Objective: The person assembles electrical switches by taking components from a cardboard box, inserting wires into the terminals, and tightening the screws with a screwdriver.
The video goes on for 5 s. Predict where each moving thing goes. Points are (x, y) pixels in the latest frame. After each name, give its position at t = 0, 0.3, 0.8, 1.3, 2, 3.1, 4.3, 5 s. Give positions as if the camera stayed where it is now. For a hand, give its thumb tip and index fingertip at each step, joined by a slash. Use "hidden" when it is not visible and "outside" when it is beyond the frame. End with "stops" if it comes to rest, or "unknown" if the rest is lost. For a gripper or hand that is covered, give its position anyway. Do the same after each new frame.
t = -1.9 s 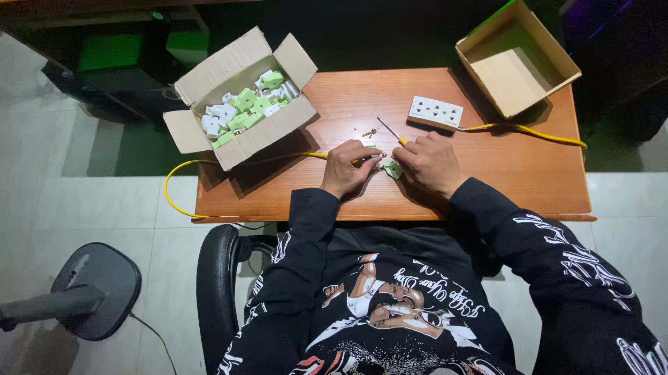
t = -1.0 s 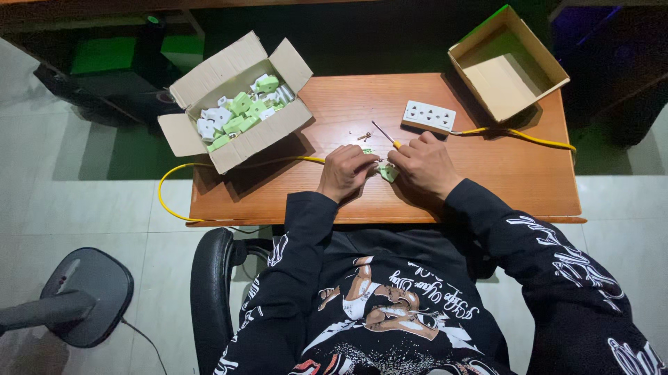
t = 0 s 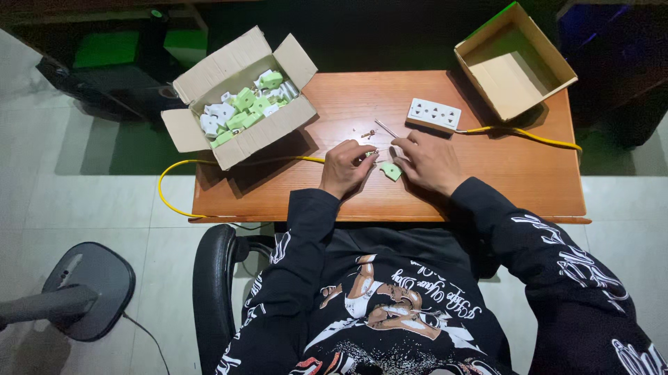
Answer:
right hand: (396, 159)/(394, 141) (405, 155)/(405, 139) (410, 139)/(408, 140) (414, 136)/(415, 129) (406, 146)/(408, 142) (401, 147)/(412, 135) (401, 149)/(410, 138) (395, 153)/(405, 135)

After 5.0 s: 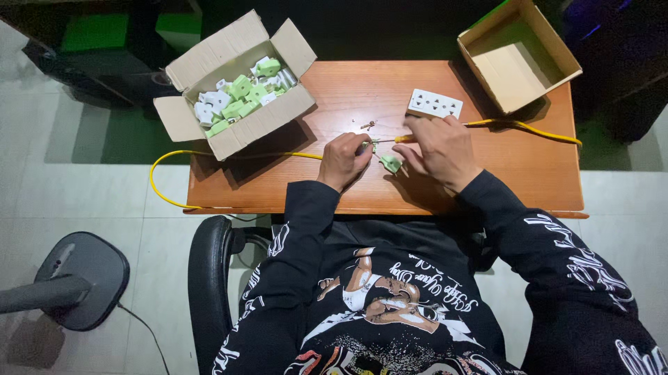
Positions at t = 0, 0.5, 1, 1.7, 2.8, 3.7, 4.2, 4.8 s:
yellow and red screwdriver: (399, 140) (397, 141) (396, 144) (396, 144) (396, 143) (422, 124) (421, 151) (424, 147)
left hand: (372, 145)/(369, 143) (371, 145)/(366, 143) (372, 143)/(367, 141) (369, 142)/(371, 137) (366, 143)/(366, 144) (375, 147)/(377, 135) (382, 156)/(379, 129) (380, 153)/(376, 125)
right hand: (395, 145)/(405, 127) (395, 144)/(409, 138) (394, 147)/(398, 142) (393, 149)/(394, 141) (392, 147)/(406, 138) (419, 133)/(414, 126) (395, 150)/(391, 147) (398, 144)/(395, 135)

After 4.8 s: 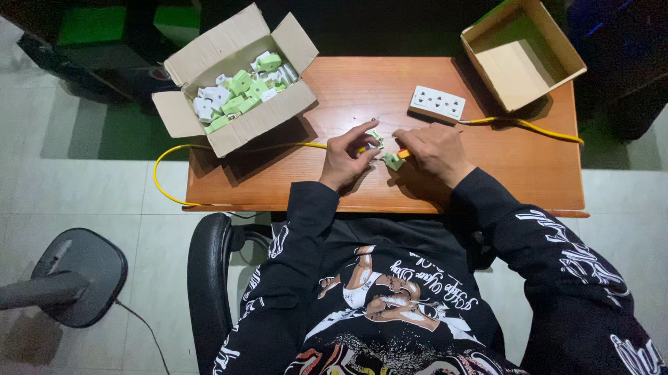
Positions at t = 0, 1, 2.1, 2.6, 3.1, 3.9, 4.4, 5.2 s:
yellow and red screwdriver: (426, 146) (384, 127) (379, 120) (383, 120) (393, 120) (397, 115) (393, 119) (388, 122)
yellow cable: (314, 145) (297, 147) (299, 148) (300, 147) (304, 145) stops
left hand: (381, 152)/(378, 122) (348, 124)/(348, 118) (349, 125)/(348, 118) (350, 126)/(351, 120) (361, 134)/(363, 127) stops
right hand: (400, 142)/(397, 133) (365, 136)/(369, 134) (374, 126)/(368, 119) (379, 126)/(375, 119) (390, 127)/(378, 119) (381, 120)/(376, 116) (388, 125)/(373, 120) (389, 127)/(372, 120)

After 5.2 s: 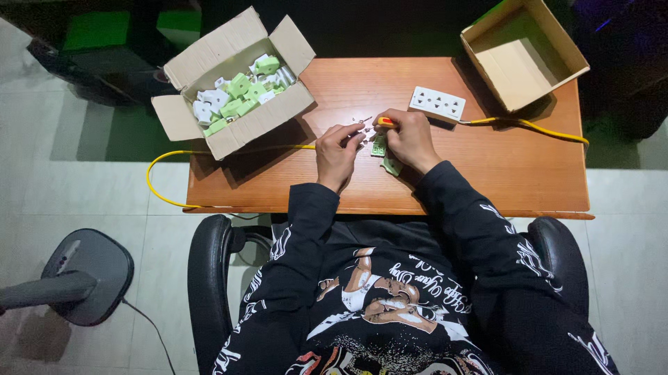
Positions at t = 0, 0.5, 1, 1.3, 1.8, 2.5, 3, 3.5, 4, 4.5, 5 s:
yellow and red screwdriver: (389, 123) (387, 123) (388, 124) (388, 125) (390, 120) (387, 117) (381, 123) (375, 124) stops
left hand: (364, 134)/(364, 125) (366, 137)/(364, 127) (368, 137)/(366, 128) (368, 137)/(365, 130) (366, 136)/(363, 130) (365, 138)/(362, 131) (364, 141)/(363, 136) stops
right hand: (390, 128)/(373, 121) (389, 130)/(372, 122) (388, 129)/(371, 120) (384, 131)/(369, 124) (388, 124)/(376, 113) (370, 122)/(378, 116) (372, 125)/(385, 118) (373, 125)/(385, 123) (371, 129)/(376, 115) (377, 122)/(382, 118) (372, 126)/(385, 117)

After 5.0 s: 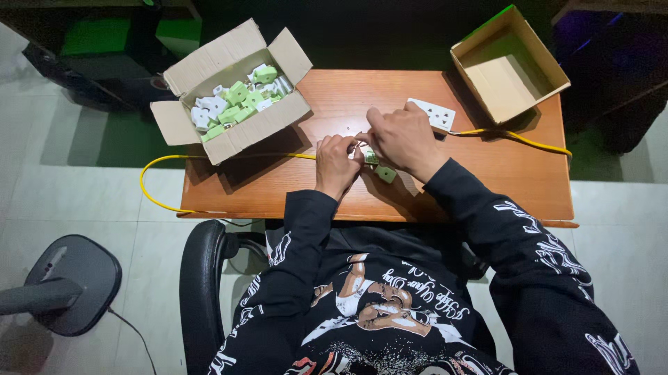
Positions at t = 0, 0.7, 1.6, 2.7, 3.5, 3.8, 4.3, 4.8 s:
yellow and red screwdriver: (368, 133) (368, 133) hidden hidden hidden hidden hidden (376, 113)
right hand: (366, 134)/(379, 126) (367, 137)/(372, 127) (358, 136)/(362, 129) (356, 141)/(365, 134) (363, 137)/(369, 131) (361, 131)/(370, 128) (357, 135)/(362, 127) (372, 112)/(381, 104)

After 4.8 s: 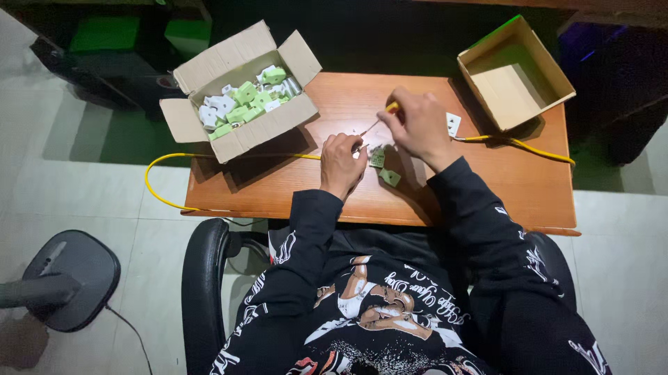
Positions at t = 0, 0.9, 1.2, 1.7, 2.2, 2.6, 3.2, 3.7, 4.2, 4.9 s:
yellow and red screwdriver: (383, 116) (373, 128) stops
green plug cover half: (390, 177) (390, 177) (390, 177) (390, 177) (390, 177) (393, 175) (398, 172) (401, 169) hidden hidden
left hand: (364, 150)/(361, 143) (360, 149)/(365, 138) (359, 148)/(363, 137) (374, 166)/(375, 149) (376, 171)/(380, 142) (376, 170)/(373, 154) (379, 170)/(371, 151) (378, 165)/(367, 151) (377, 163)/(372, 149) (376, 162)/(374, 146)
right hand: (379, 114)/(388, 106) (373, 137)/(373, 143) (374, 136)/(371, 143) (384, 151)/(382, 151) (383, 165)/(384, 161) (382, 165)/(383, 162) (386, 162)/(387, 160) stops

